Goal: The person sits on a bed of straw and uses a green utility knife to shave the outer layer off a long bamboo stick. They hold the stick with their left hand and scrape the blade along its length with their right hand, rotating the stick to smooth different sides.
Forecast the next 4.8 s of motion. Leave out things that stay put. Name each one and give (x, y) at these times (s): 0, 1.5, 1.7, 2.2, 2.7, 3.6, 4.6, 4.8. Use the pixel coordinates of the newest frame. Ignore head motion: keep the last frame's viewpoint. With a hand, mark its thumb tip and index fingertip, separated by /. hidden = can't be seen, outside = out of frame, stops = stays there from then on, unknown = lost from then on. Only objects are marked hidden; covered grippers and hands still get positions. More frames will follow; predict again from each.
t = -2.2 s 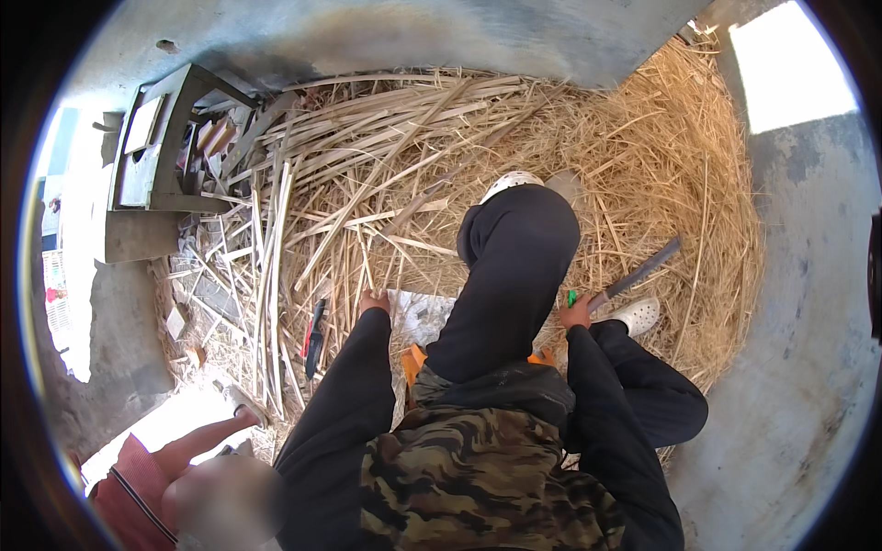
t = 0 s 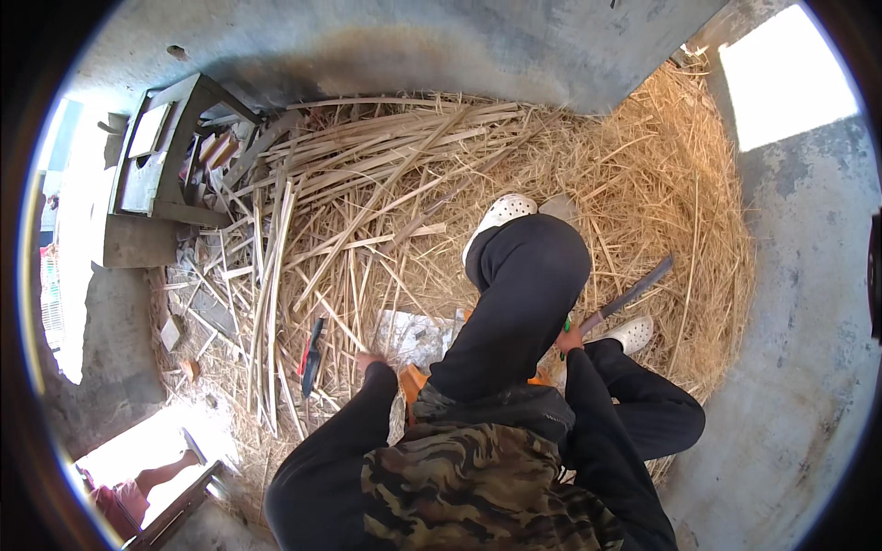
long bamboo stick: (376, 200) (413, 173) (414, 177) (425, 160) (575, 115) (685, 179) (662, 198) (677, 181)
green utility knife: (566, 328) (614, 319) (635, 336) (594, 357) (720, 358) (825, 344) (803, 404) (722, 397)
left hand: (379, 351)/(369, 349) (356, 251)/(352, 237) (358, 250)/(356, 238) (382, 248)/(375, 245) (516, 221)/(518, 235) (700, 227)/(693, 225) (682, 224)/(678, 219) (686, 214)/(684, 207)
right hand: (557, 326)/(560, 328) (611, 307)/(611, 308) (640, 319)/(634, 318) (592, 351)/(586, 343) (679, 364)/(689, 327) (774, 306)/(772, 298) (779, 378)/(776, 369) (695, 387)/(692, 388)

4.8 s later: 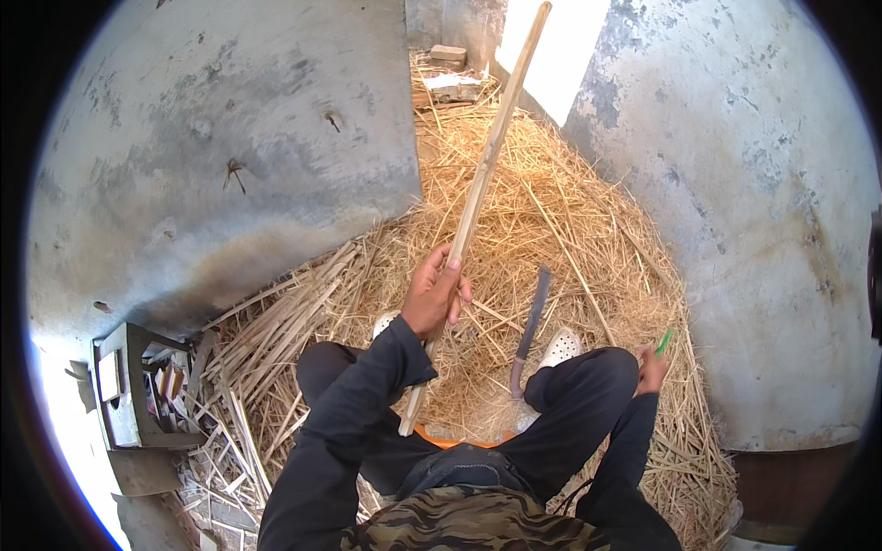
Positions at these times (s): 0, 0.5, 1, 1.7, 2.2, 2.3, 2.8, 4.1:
long bamboo stick: (469, 225) (473, 190) (461, 193) (434, 175) (416, 174) (411, 172) (411, 189) (454, 178)
green utility knife: (663, 343) hidden hidden (541, 431) stops
machete with dark blade: (529, 332) (529, 332) (529, 332) (529, 332) (531, 327) (531, 328) (534, 336) (461, 323)
left hand: (456, 258)/(463, 249) (460, 253)/(464, 233) (452, 254)/(458, 233) (440, 241)/(446, 231) (431, 225)/(435, 215) (428, 220)/(429, 205) (436, 227)/(423, 209) (479, 33)/(480, 84)
right hand: (650, 349)/(649, 351) (610, 412)/(604, 415) (596, 424)/(588, 425) (638, 289)/(638, 285) (504, 375)/(526, 366) (507, 376)/(525, 368) (513, 362)/(519, 366) (432, 382)/(440, 384)

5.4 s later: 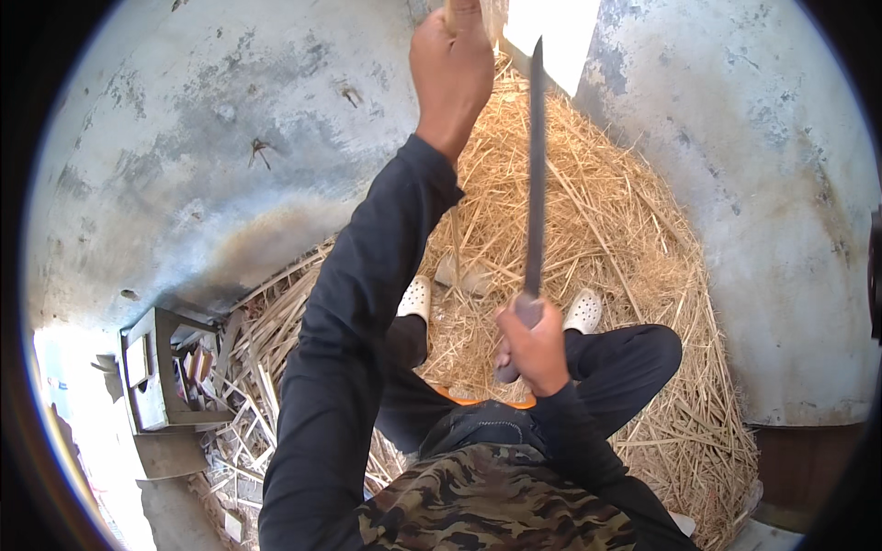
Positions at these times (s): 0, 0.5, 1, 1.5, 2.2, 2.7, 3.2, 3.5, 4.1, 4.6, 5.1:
long bamboo stick: (459, 124) (460, 172) (453, 161) (450, 164) (438, 147) (451, 152) (462, 172) (460, 166) (427, 156) (392, 137) (392, 98)
machete with dark blade: (535, 220) (540, 218) (535, 216) (488, 251) (529, 318) (480, 244) (510, 222) (497, 307) (493, 295) (556, 307) (590, 299)
left hand: outside/(475, 31) (432, 2)/(458, 44) (409, 19)/(436, 54) (408, 15)/(427, 62) (398, 11)/(417, 54) (410, 7)/(429, 51) (430, 10)/(447, 53) (433, 2)/(447, 49) (396, 50)/(408, 66) (425, 169)/(431, 171) (410, 96)/(377, 105)
right hand: (498, 314)/(510, 321) (498, 309)/(511, 314) (501, 314)/(514, 318) (472, 330)/(485, 330) (505, 347)/(509, 349) (468, 328)/(471, 320) (483, 321)/(491, 316) (481, 336)/(488, 334) (476, 341)/(483, 340) (530, 345)/(538, 344) (547, 346)/(556, 347)

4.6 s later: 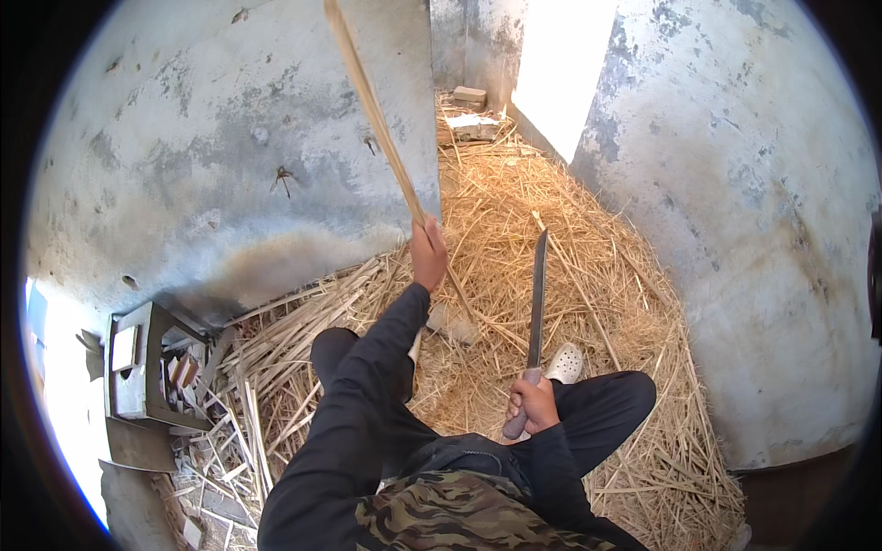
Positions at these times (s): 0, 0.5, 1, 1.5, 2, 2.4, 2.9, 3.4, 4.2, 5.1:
long bamboo stick: (405, 186) (411, 152) (362, 206) (381, 231) (353, 241) (339, 253) (374, 226) (384, 219) (366, 231) (375, 229)
machete with dark blade: (535, 337) (555, 335) (527, 351) (495, 344) (478, 331) (468, 344) (467, 363) (469, 365) (471, 369) (474, 376)
left hand: (431, 218)/(435, 221) (427, 152)/(397, 156) (404, 249)/(378, 232) (421, 274)/(402, 258) (397, 274)/(374, 261) (386, 278)/(358, 268) (410, 268)/(395, 252) (408, 245)/(403, 244) (404, 271)/(388, 256) (405, 261)/(396, 251)
right hand: (511, 383)/(519, 382) (527, 386)/(535, 387) (509, 392)/(515, 393) (483, 378)/(488, 381) (473, 371)/(476, 378) (467, 388)/(471, 393) (469, 384)/(474, 388) (467, 386)/(470, 390) (468, 383)/(471, 384) (477, 398)/(481, 402)

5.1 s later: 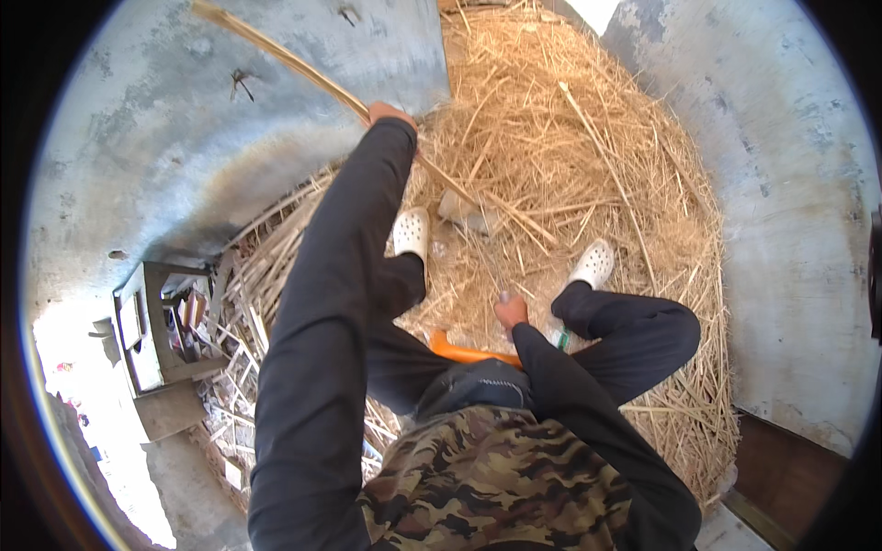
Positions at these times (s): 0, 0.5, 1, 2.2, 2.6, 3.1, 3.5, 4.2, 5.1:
long bamboo stick: (364, 113) (417, 94) (426, 89) (415, 88) (410, 92) (406, 88) (381, 101) (341, 128) (368, 106)
machete with dark blade: (493, 273) (519, 203) (500, 244) (509, 233) (505, 223) (494, 262) (488, 260) (492, 239) (499, 235)
left hand: (406, 146)/(393, 134) (425, 122)/(423, 122) (427, 118)/(428, 123) (425, 123)/(423, 120) (414, 121)/(411, 119) (413, 121)/(412, 120) (400, 124)/(397, 123) (393, 161)/(376, 147) (390, 129)/(385, 124)
right hand: (497, 298)/(502, 303) (500, 275)/(505, 279) (492, 292)/(496, 296) (497, 283)/(502, 291) (495, 281)/(499, 288) (489, 290)/(489, 295) (483, 283)/(484, 288) (485, 283)/(489, 286) (492, 282)/(496, 287)

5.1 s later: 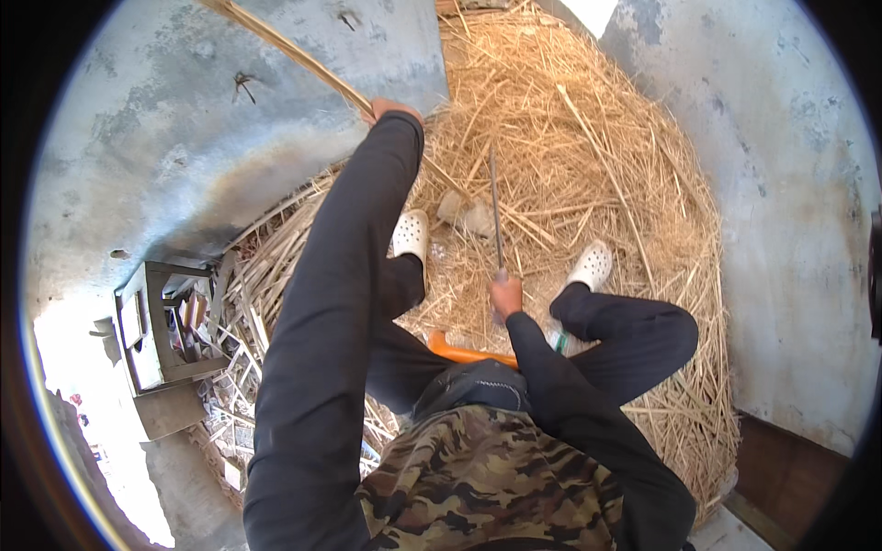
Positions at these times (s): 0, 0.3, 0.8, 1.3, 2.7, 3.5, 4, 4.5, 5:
long bamboo stick: (368, 109) (375, 103) (362, 107) (330, 152) (371, 95) (458, 133) (493, 155) (462, 148) (488, 144)
green utility knife: (560, 343) (560, 343) (560, 343) (560, 343) (560, 343) (570, 340) (695, 235) (617, 123) (580, 116)
machete with dark blade: (498, 237) (489, 277) (492, 266) (491, 273) (605, 365) (613, 359) (613, 359) hidden hidden
left hand: (389, 132)/(385, 126) (395, 129)/(396, 130) (392, 137)/(390, 132) (382, 172)/(364, 166) (328, 162)/(313, 185) (421, 197)/(422, 222) (501, 155)/(506, 178) (465, 151)/(474, 169) (485, 157)/(498, 176)
right hand: (490, 283)/(494, 288) (487, 294)/(489, 296) (492, 294)/(495, 297) (497, 294)/(499, 299) (571, 387)/(589, 389) (558, 344)/(567, 341) (675, 258)/(665, 218) (627, 160)/(603, 152) (606, 155)/(579, 139)

